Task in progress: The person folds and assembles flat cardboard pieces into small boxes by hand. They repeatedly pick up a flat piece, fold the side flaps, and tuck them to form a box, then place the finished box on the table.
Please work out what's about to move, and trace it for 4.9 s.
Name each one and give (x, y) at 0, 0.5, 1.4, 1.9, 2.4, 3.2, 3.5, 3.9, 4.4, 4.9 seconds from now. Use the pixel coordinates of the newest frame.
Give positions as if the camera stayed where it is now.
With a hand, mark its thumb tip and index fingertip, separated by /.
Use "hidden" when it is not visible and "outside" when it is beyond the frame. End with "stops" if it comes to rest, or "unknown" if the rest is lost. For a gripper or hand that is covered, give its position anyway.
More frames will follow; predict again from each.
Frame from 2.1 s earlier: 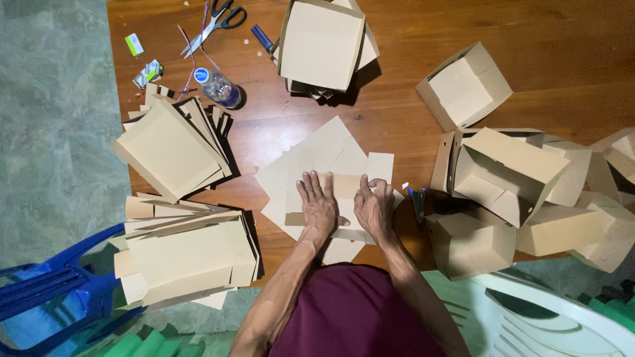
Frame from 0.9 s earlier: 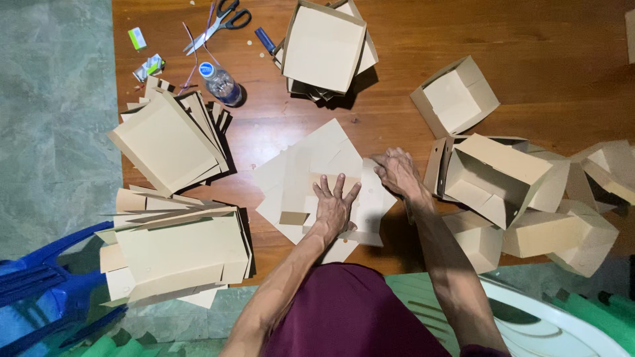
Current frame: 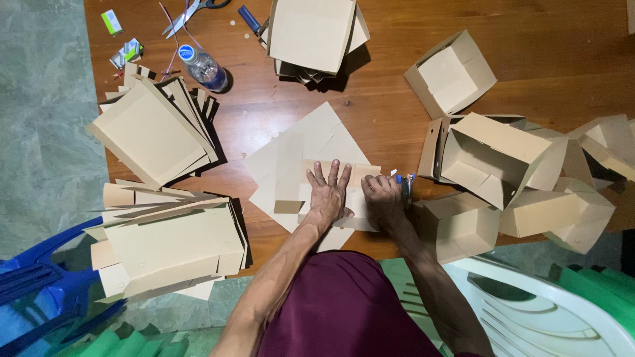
left hand: (351, 216)/(348, 165) (349, 216)/(353, 167) (350, 185)/(371, 160) (347, 205)/(356, 170) (331, 188)/(313, 165) (315, 196)/(292, 172) (314, 199)/(292, 170) (314, 204)/(292, 172) (308, 201)/(295, 191) (308, 194)/(290, 158)
right hand: (367, 191)/(365, 178) (364, 186)/(363, 179) (358, 196)/(358, 189) (360, 202)/(359, 181) (360, 186)/(361, 180) (291, 137)/(292, 127) (286, 142)/(287, 141) (294, 166)/(291, 166) (296, 183)/(287, 167) (301, 186)/(295, 173)

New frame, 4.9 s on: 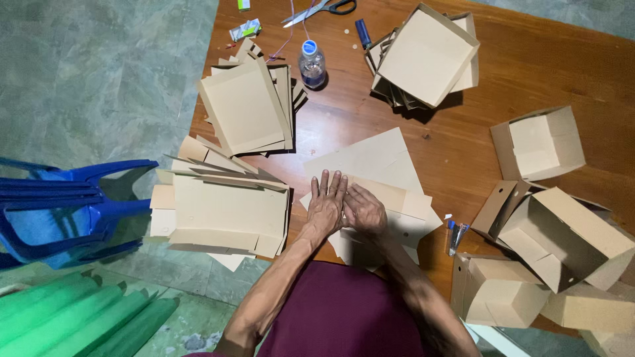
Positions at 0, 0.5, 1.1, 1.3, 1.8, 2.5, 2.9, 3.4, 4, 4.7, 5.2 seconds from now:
flat cardboard box blank: (371, 216) (369, 219) (367, 219) (371, 218) (379, 221) (392, 238) (367, 225) (266, 203) (225, 209) stops
flat cardboard box blank: (369, 167) (369, 167) (369, 167) (369, 167) (369, 167) (369, 167) (369, 167) (369, 167) (369, 167) (377, 211) (373, 211)
left hand: (348, 216)/(344, 176) (351, 228)/(344, 176) (338, 200)/(334, 171) (351, 221)/(333, 173) (361, 241)/(340, 185) (349, 270)/(334, 231) (313, 276)/(290, 235) (265, 241)/(275, 237) (270, 261)/(267, 251) (353, 243)/(337, 202) (348, 242)/(334, 196)
right hand: (347, 206)/(345, 192) (358, 201)/(356, 185) (355, 201)/(355, 185) (360, 200)/(355, 185) (385, 218)/(389, 198) (403, 223)/(406, 215) (402, 218)/(403, 198) (274, 211)/(272, 190) (325, 209)/(321, 201) (427, 234)/(436, 223) (415, 203)/(426, 183)

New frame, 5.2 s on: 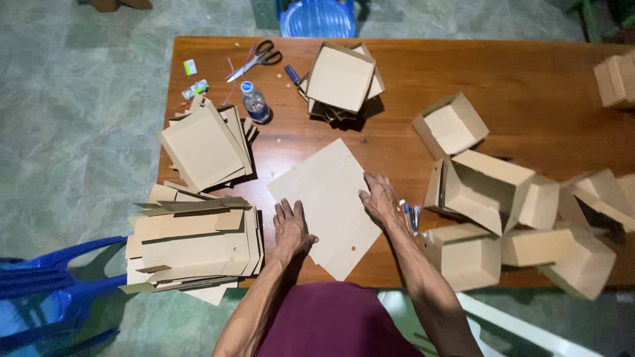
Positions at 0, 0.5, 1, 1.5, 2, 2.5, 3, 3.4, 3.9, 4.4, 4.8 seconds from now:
flat cardboard box blank: (332, 210) (332, 205) (341, 202) (333, 206) (337, 210) (339, 215) (345, 225) stops
left hand: (315, 240)/(294, 202) (313, 217)/(287, 183) (307, 185)/(299, 178) (314, 172)/(312, 168) (318, 197)/(315, 171) (313, 189)/(315, 184) (323, 211)/(321, 203) (336, 225)/(341, 204) (347, 232)/(346, 204) (338, 233)/(329, 212) (333, 237)/(314, 199)
right hand: (363, 190)/(368, 172) (350, 177)/(357, 161) (365, 172)/(365, 172) (360, 162)/(360, 141) (344, 182)/(334, 163) (349, 182)/(350, 182) (359, 205)/(350, 194) (356, 218)/(352, 203) (350, 218)/(350, 200) (356, 219)/(360, 198) (356, 221)/(358, 196)

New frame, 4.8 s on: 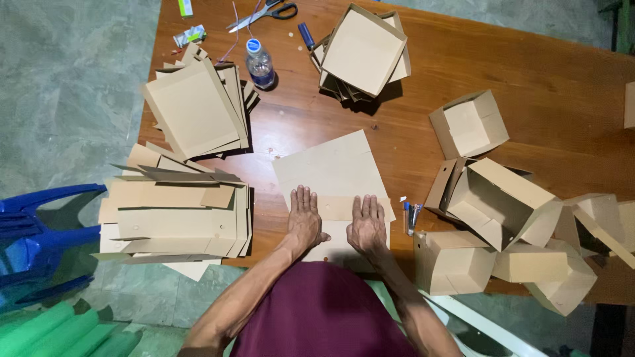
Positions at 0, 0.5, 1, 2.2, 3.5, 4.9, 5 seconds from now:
flat cardboard box blank: (340, 228) (338, 234) (352, 182) (332, 202) (327, 215) stops
left hand: (328, 239)/(312, 194) (315, 209)/(290, 181) (312, 198)/(278, 186) (305, 155)/(303, 157) (309, 195)/(312, 177) (336, 211)/(340, 180) (323, 207)/(331, 175)
right hand: (354, 223)/(360, 196) (362, 198)/(356, 195) (397, 197)/(397, 189) (364, 167)/(366, 145) (345, 204)/(342, 189) (338, 205)/(351, 186) (339, 207)/(352, 186)

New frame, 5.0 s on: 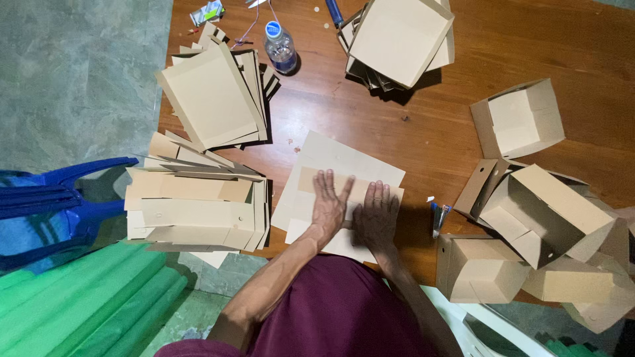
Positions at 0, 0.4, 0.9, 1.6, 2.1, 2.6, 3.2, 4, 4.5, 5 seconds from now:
flat cardboard box blank: (342, 213) (342, 216) (338, 215) (336, 197) (337, 196) (329, 197) (332, 196) (334, 197) (332, 195) (331, 192)
left hand: (341, 205)/(351, 173) (339, 228)/(320, 173) (338, 210)/(303, 169) (357, 229)/(358, 187) (357, 238)/(365, 197) (355, 234)/(362, 182) (353, 241)/(358, 183) (355, 240)/(359, 182) (354, 233)/(379, 181) (351, 224)/(392, 186)
right hand: (359, 206)/(373, 185) (349, 208)/(370, 185) (379, 185)/(378, 181) (376, 211)/(373, 209) (398, 165)/(401, 153) (388, 192)/(383, 184) (376, 210)/(374, 197) (376, 210)/(375, 196) (369, 218)/(374, 197) (368, 218)/(373, 196)

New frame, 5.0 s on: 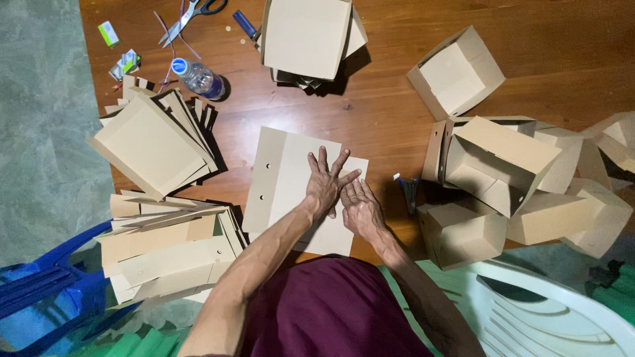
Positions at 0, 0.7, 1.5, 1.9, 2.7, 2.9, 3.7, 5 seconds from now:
flat cardboard box blank: (304, 192) (306, 192) (310, 213) (306, 214) (309, 202) (310, 205) (311, 211) (313, 212)
left hand: (332, 218)/(360, 169) (335, 213)/(366, 170) (337, 223)/(332, 174) (341, 227)/(335, 178) (347, 214)/(333, 170) (325, 220)/(300, 177) (322, 225)/(287, 182) (310, 214)/(266, 183)
right hand: (347, 206)/(345, 184) (351, 211)/(348, 186) (357, 209)/(347, 193) (353, 197)/(352, 193) (344, 194)/(342, 175) (343, 194)/(344, 177) (303, 159)/(312, 144) (315, 192)/(301, 184)

